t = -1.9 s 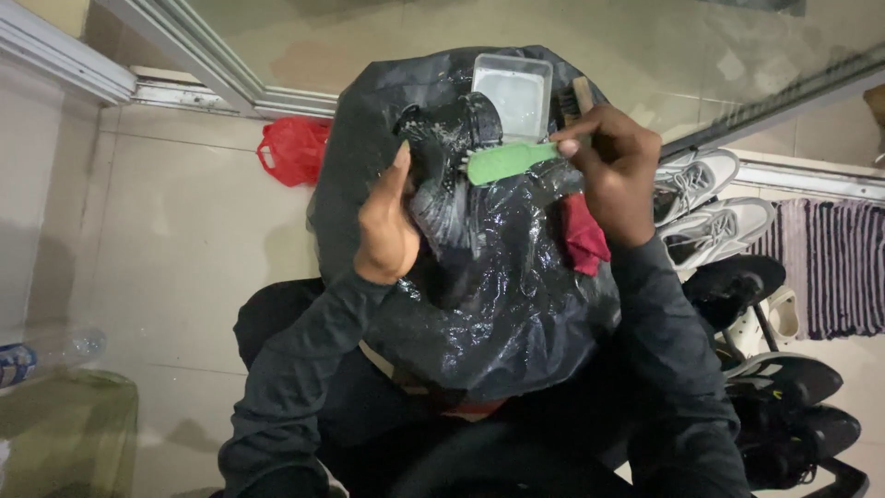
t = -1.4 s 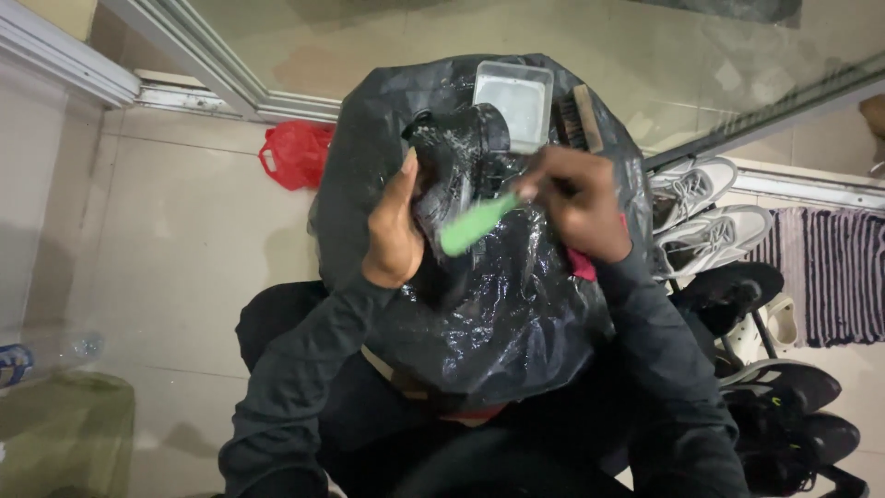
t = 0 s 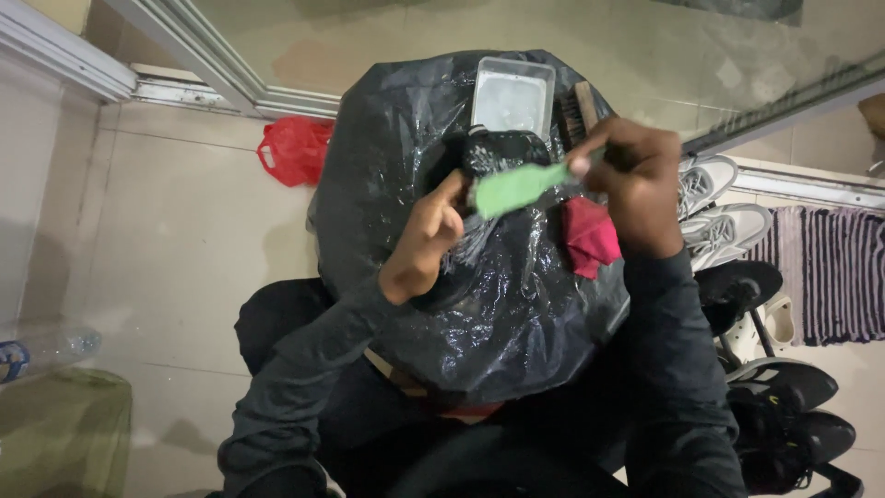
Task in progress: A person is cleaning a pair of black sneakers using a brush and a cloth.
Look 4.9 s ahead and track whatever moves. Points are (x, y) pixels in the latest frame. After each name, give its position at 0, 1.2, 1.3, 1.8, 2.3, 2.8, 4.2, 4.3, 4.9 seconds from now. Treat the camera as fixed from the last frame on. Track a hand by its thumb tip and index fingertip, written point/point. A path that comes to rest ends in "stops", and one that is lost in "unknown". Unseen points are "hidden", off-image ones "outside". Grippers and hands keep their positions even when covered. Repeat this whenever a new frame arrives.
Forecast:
black sneaker: (473, 214) (457, 202) (463, 206) (472, 213) (480, 215) (480, 215) (465, 227) (452, 224) (437, 209)
green plastic brush: (528, 184) (549, 94) (543, 104) (539, 114) (543, 106) (539, 112) (557, 108) (555, 121) (509, 219)
left hand: (465, 227)/(464, 167) (444, 166)/(459, 131) (464, 174)/(473, 159) (507, 224)/(486, 152) (507, 223)/(489, 168) (519, 221)/(480, 208) (478, 193)/(463, 198) (464, 178)/(446, 200) (428, 173)/(410, 205)
right hand: (566, 164)/(569, 158) (579, 125)/(572, 101) (572, 123)/(563, 109) (565, 127)/(557, 115) (570, 131)/(565, 114) (565, 139)/(561, 114) (589, 134)/(582, 122) (580, 139)/(578, 134) (534, 198)/(534, 192)

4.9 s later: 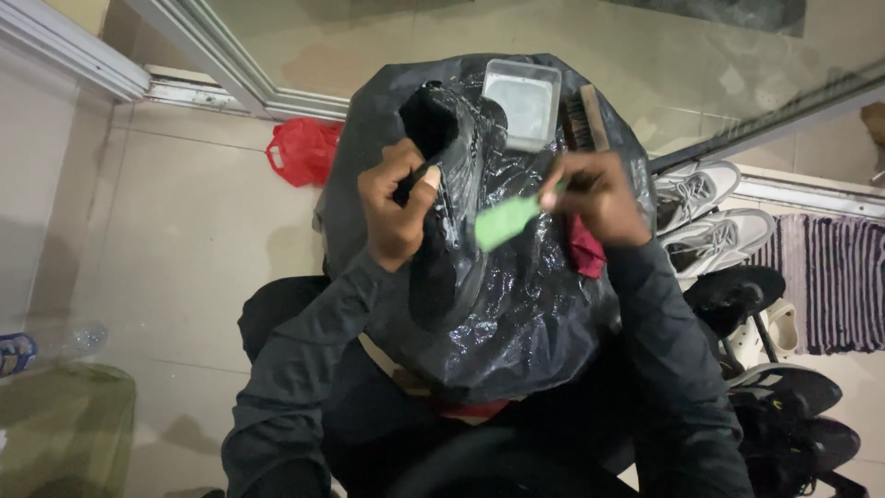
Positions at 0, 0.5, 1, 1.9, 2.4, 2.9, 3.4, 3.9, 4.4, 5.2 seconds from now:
black sneaker: (445, 205) (452, 206) (450, 202) (419, 182) (424, 187) (435, 217) (436, 221) (454, 223) (461, 230) (466, 239)
green plastic brush: (517, 214) (516, 217) (533, 192) (473, 258) (516, 236) (571, 114) (528, 179) (553, 185) stops
pinkish-red cloth: (586, 246) (586, 246) (586, 246) (586, 246) (586, 246) (586, 246) (586, 246) (601, 235) (592, 235) (589, 231)
left hand: (437, 169)/(419, 201) (447, 182)/(429, 212) (420, 185)/(411, 206) (430, 162)/(424, 192) (433, 174)/(428, 195) (450, 198)/(431, 218) (450, 191)/(432, 214) (442, 186)/(416, 214) (444, 201)/(428, 220) (463, 213)/(435, 235)
right hand: (539, 198)/(539, 192) (540, 196)/(544, 194) (551, 175)/(554, 173) (527, 218)/(530, 223) (549, 208)/(554, 209) (584, 151)/(577, 135) (546, 188)/(538, 177) (641, 220)/(640, 217) (599, 244)/(608, 234) (620, 248)/(625, 244)

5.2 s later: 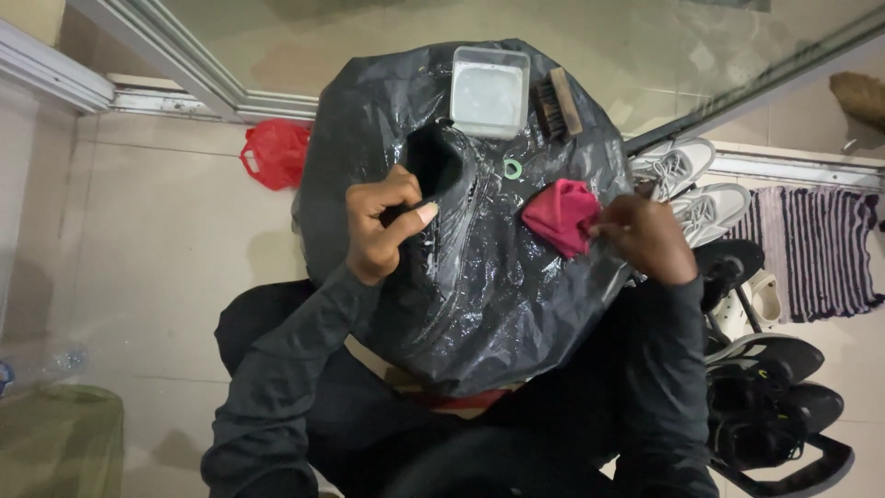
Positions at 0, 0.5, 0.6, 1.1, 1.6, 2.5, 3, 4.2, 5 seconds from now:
pinkish-red cloth: (561, 216) (561, 216) (566, 211) (560, 194) (589, 238) (494, 231) (479, 249) (458, 231) (477, 228)
left hand: (432, 205)/(407, 229) (427, 203)/(404, 230) (429, 200)/(404, 226) (447, 215)/(420, 239) (433, 225)/(419, 235) (458, 237)/(435, 255) (448, 233)/(432, 253) (407, 208)/(395, 228) (402, 206)/(395, 227)
right hand: (598, 231)/(603, 227) (605, 225)/(602, 213) (610, 214)/(611, 202) (616, 203)/(620, 196) (627, 212)/(645, 186) (498, 194)/(492, 208) (487, 211)/(477, 232) (455, 228)/(451, 247) (453, 251)/(450, 249)

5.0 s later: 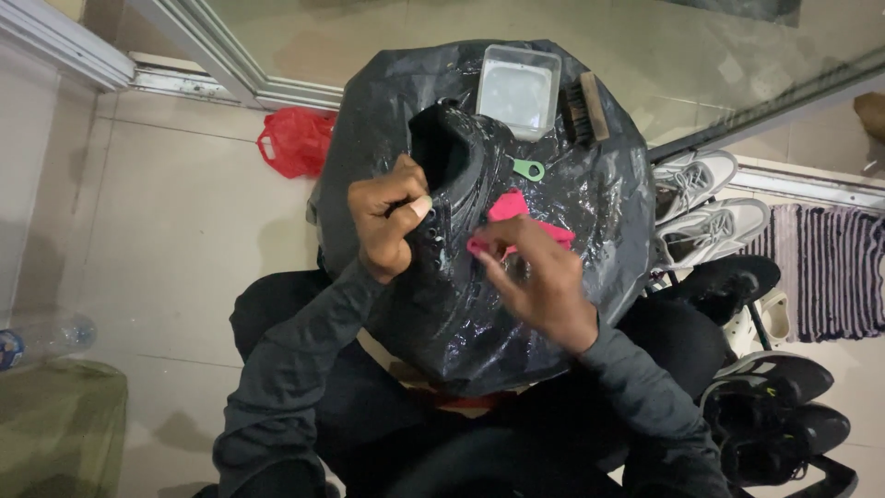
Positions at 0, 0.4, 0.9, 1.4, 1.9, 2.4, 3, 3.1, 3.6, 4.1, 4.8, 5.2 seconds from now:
black sneaker: (445, 217) (442, 218) (449, 234) (460, 248) (469, 253) (473, 256) (474, 254) (478, 258) (485, 261) (475, 247) (459, 226) (505, 162)
pinkish-red cloth: (517, 225) (512, 219) (523, 234) (545, 228) (550, 234) (550, 239) (539, 244) (551, 239) (561, 237) (547, 226) (556, 214) (571, 210)
left hand: (428, 198)/(417, 219) (427, 198)/(416, 221) (443, 218)/(429, 239) (458, 234)/(434, 256) (468, 253)/(440, 269) (483, 266)/(448, 277) (485, 268)/(448, 277) (490, 275)/(453, 284) (498, 278)/(463, 285) (485, 248)/(453, 263) (423, 140)/(419, 177) (453, 198)/(448, 162)
right hand: (477, 246)/(474, 245) (483, 244)/(481, 247) (519, 209)/(518, 211) (560, 181)/(557, 183) (562, 190)/(560, 191) (535, 203)/(534, 203) (536, 217)/(537, 218) (546, 200)/(547, 201) (551, 202)/(552, 200) (595, 173)/(596, 166) (630, 178)/(629, 168) (645, 172)/(659, 156)

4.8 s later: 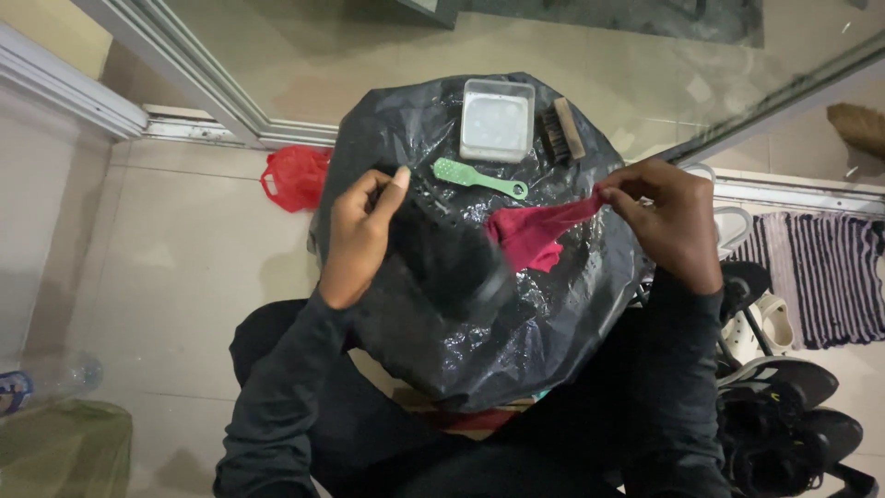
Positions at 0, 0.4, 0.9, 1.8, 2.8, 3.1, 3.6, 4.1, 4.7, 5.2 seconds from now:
black sneaker: (442, 249) (482, 187) (476, 146) (460, 130) (462, 137) (470, 138) (485, 179) (471, 218) (473, 218) (413, 179)
pinkish-red cloth: (536, 232) (547, 228) (511, 232) (498, 227) (502, 239) (502, 239) (502, 239) (502, 239) (502, 239) (510, 234)
left hand: (403, 172)/(403, 206) (435, 224)/(430, 191) (410, 186)/(404, 167) (382, 187)/(386, 172) (437, 222)/(422, 173) (480, 245)/(454, 182) (501, 228)/(516, 189) (472, 233)/(471, 230) (477, 218)/(478, 203) (392, 165)/(397, 145)
right hand: (602, 195)/(599, 186) (612, 189)/(622, 173) (510, 207)/(511, 200) (472, 232)/(469, 232) (475, 226)/(492, 170) (494, 214)/(505, 175) (533, 204)/(532, 187) (514, 224)/(512, 211) (513, 222)/(516, 208) (523, 223)/(518, 215)

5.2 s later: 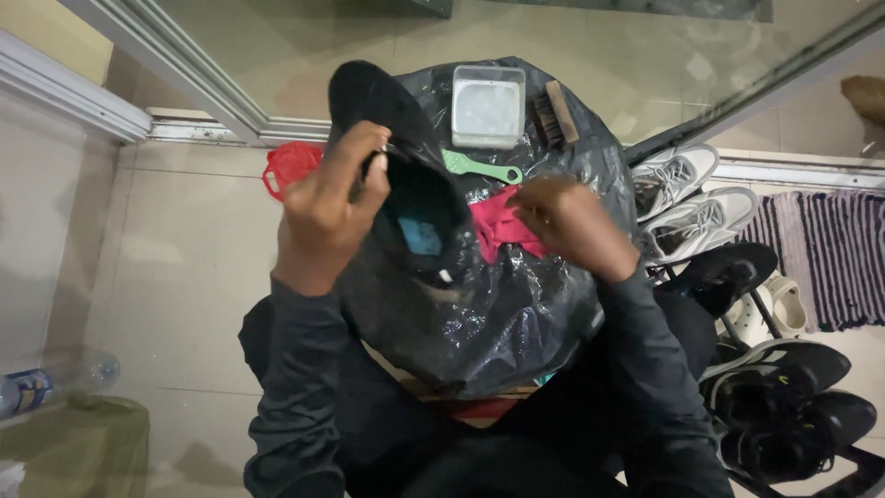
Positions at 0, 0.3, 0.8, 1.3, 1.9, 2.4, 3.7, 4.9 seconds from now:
black sneaker: (404, 169) (373, 159) (404, 173) (421, 181) (418, 177) (399, 169) (367, 153) (370, 155)
pinkish-red cloth: (507, 223) (489, 220) (502, 226) (509, 232) (492, 235) (484, 234) (480, 228) (478, 246)
left hand: (382, 155)/(386, 135) (358, 136)/(359, 125) (381, 139)/(383, 127) (406, 141)/(411, 133) (403, 141)/(408, 133) (381, 132)/(388, 127) (325, 135)/(317, 127) (334, 131)/(325, 125)
right hand: (520, 210)/(516, 203) (488, 265)/(505, 247) (509, 212)/(511, 210) (495, 234)/(497, 227) (486, 252)/(482, 251) (480, 261)/(472, 262) (470, 245)/(466, 246) (475, 235)/(478, 233)

